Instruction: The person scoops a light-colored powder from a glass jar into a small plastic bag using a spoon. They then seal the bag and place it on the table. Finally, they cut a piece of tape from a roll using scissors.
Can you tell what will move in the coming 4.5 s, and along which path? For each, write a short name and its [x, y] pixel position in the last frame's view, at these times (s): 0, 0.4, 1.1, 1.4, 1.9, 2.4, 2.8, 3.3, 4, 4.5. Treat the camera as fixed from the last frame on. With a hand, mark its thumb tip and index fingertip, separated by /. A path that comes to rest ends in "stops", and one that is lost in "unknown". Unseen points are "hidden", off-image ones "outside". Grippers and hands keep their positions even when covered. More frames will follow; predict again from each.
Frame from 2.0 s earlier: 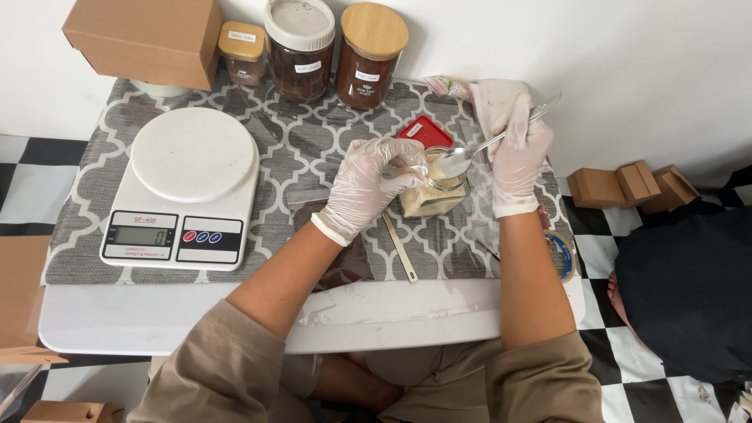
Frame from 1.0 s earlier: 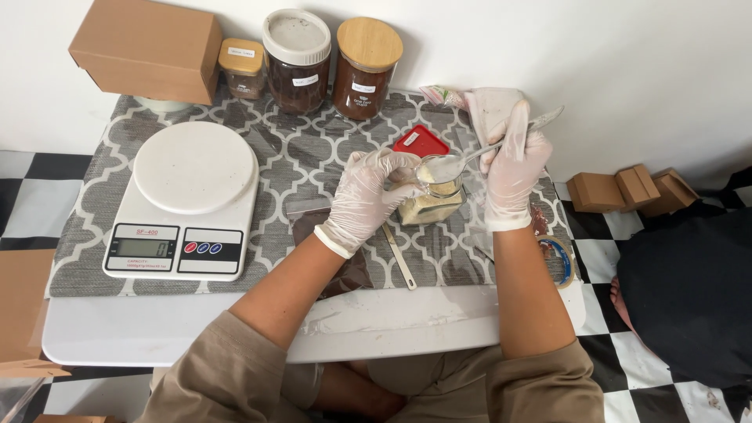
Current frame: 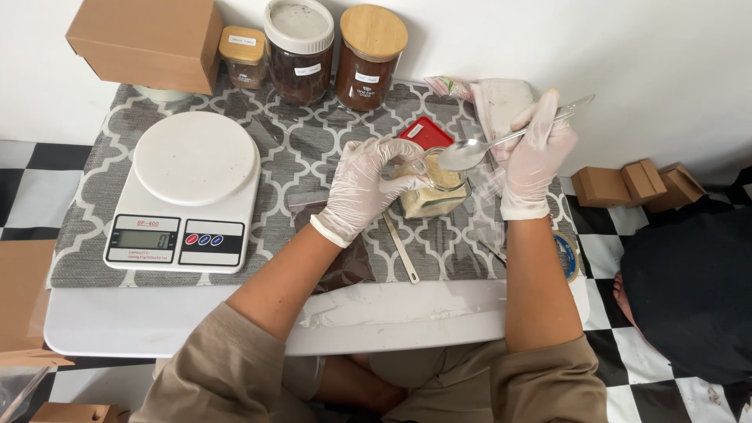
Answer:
metal spoon: [511, 136] [488, 142] [500, 137] [494, 140] [478, 141] [512, 132] [483, 143] [497, 138] [483, 155] [511, 136]
right hand: [548, 92]/[509, 129] [514, 94]/[484, 131] [544, 94]/[506, 128] [534, 93]/[496, 131] [492, 90]/[480, 128] [555, 89]/[516, 125] [504, 93]/[477, 135] [534, 95]/[503, 131] [508, 113]/[488, 146] [552, 95]/[513, 130]

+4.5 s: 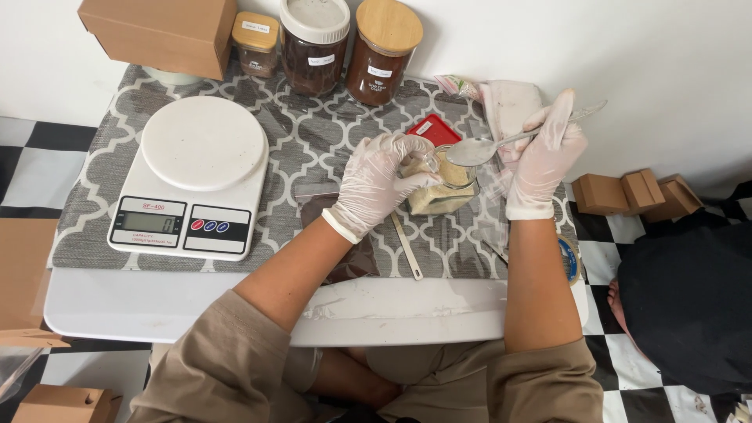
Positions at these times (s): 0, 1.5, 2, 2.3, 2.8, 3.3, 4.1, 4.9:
metal spoon: [522, 135] [512, 139] [508, 140] [504, 144] [504, 152] [521, 137] [505, 141] [503, 142]
right hand: [565, 96]/[524, 130] [554, 97]/[510, 131] [560, 100]/[514, 130] [541, 101]/[503, 139] [533, 121]/[507, 143] [576, 98]/[525, 129] [542, 99]/[503, 139] [550, 104]/[508, 137]

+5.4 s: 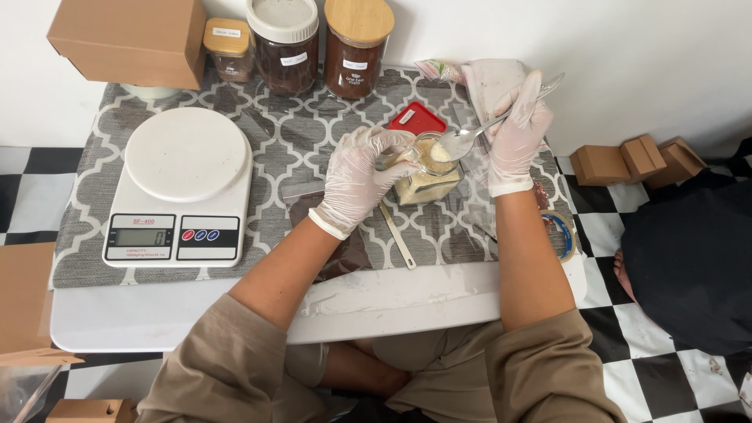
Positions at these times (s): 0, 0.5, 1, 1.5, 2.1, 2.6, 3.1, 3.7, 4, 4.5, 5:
metal spoon: [493, 121] [494, 120] [487, 122] [485, 124] [501, 118] [486, 122] [502, 115] [472, 121] [497, 110] [463, 134] [466, 200]
left hand: [421, 166]/[411, 139] [418, 165]/[412, 141] [418, 172]/[410, 145] [422, 170]/[412, 140] [421, 160]/[411, 137] [418, 160]/[405, 145] [420, 163]/[407, 155] [428, 167]/[413, 140] [425, 163]/[411, 138] [421, 160]/[405, 137] [420, 155]/[405, 134]
right hand: [540, 77]/[499, 116] [544, 75]/[501, 116] [531, 75]/[486, 114] [508, 83]/[486, 122] [545, 73]/[502, 108] [517, 78]/[486, 120] [549, 69]/[509, 112] [482, 68]/[469, 113] [540, 58]/[494, 102] [477, 98]/[461, 128] [466, 203]/[464, 185]

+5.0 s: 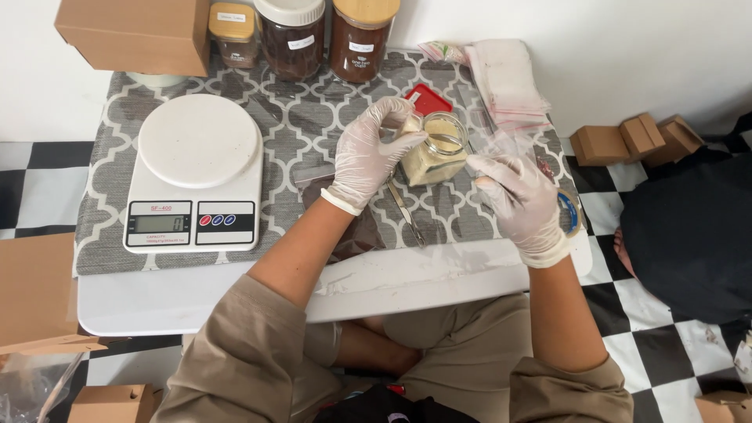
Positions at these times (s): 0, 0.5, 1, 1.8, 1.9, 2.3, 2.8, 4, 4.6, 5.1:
metal spoon: [477, 176] [475, 190] [470, 210] hidden hidden hidden hidden hidden hidden hidden
small clear zip bag for pale powder: [408, 125] [407, 126] [404, 122] [415, 124] [405, 122] [390, 124] [389, 143] [403, 136] [395, 144] [396, 148]
left hand: [429, 135]/[414, 114] [427, 132]/[411, 116] [420, 129]/[408, 115] [431, 129]/[413, 105] [422, 128]/[407, 105] [402, 136]/[388, 101] [390, 129]/[388, 123] [390, 134]/[389, 114] [388, 133]/[387, 125] [390, 136]/[388, 129]
right hand: [477, 179]/[474, 162] [477, 185]/[471, 164] [493, 203]/[467, 173] [424, 136]/[439, 118] [409, 127]/[420, 120] [406, 124]/[405, 124] [398, 136]/[401, 139] [419, 123]/[419, 127] [408, 132]/[405, 130] [402, 136]/[407, 135]

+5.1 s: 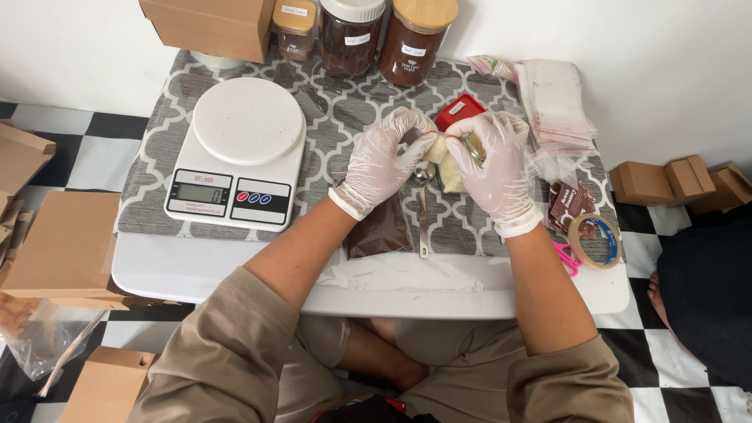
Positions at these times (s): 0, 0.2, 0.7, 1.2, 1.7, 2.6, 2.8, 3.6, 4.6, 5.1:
small clear zip bag for pale powder: [437, 148] [440, 147] [440, 150] [440, 154] [441, 149] [440, 152] [438, 153] [399, 127] [393, 118] [393, 119]
red square lid: [461, 113] [461, 113] [461, 113] [461, 113] [461, 113] [461, 113] [461, 113] [461, 113] [465, 114] [518, 93]
left hand: [433, 136]/[431, 129] [436, 138]/[432, 128] [440, 144]/[434, 135] [439, 143]/[435, 140] [439, 142]/[435, 134] [440, 143]/[436, 138] [437, 139]/[433, 134] [411, 120]/[403, 111] [406, 130]/[400, 99] [410, 132]/[406, 106]
right hand: [444, 137]/[450, 137] [448, 138]/[453, 138] [447, 140]/[452, 144] [442, 144]/[447, 144] [453, 138]/[452, 137] [443, 143]/[446, 143] [441, 145]/[443, 142] [543, 100]/[509, 101] [474, 150]/[479, 117] [514, 112]/[527, 98]

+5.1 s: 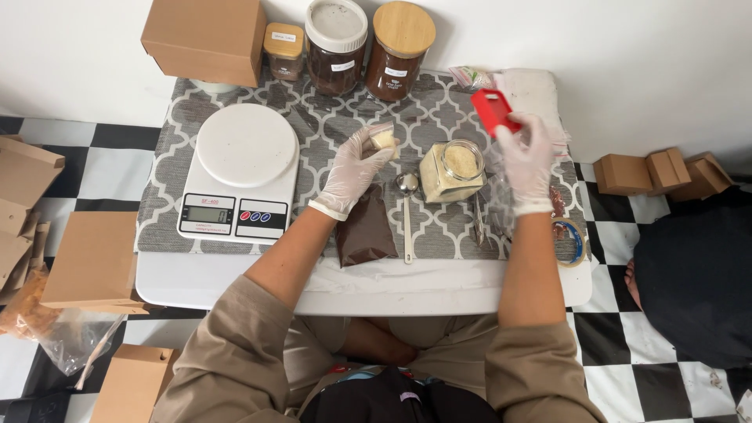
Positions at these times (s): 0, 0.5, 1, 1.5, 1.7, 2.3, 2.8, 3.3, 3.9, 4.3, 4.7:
small clear zip bag for pale powder: [383, 139] [386, 141] [389, 143] [420, 177] [420, 176] [425, 174] [431, 177] [429, 173] [423, 176] [430, 194] [428, 190]
red square lid: [496, 113] [465, 158] [464, 158] [468, 161] [467, 161] [465, 157] [468, 155] [471, 157] [488, 133] [469, 72] [463, 70]
square glass jar of pale powder: [451, 172] [451, 172] [451, 172] [451, 172] [451, 172] [456, 179] [459, 178] [460, 176] [470, 149] [453, 92] [453, 90]
left hand: [399, 151]/[394, 126] [401, 151]/[397, 127] [403, 150]/[398, 129] [429, 185]/[434, 169] [428, 180]/[433, 165] [435, 175]/[437, 162] [439, 183]/[443, 171] [434, 177]/[438, 164] [430, 174]/[432, 163] [435, 188]/[440, 181] [434, 180]/[434, 172]
right hand: [492, 130]/[504, 116] [467, 189]/[479, 153] [475, 193]/[490, 165] [466, 204]/[487, 140] [461, 202]/[485, 142] [434, 192]/[492, 136] [440, 182]/[504, 141] [436, 188]/[496, 146] [457, 177]/[485, 125] [431, 104]/[477, 94] [429, 116]/[483, 99]

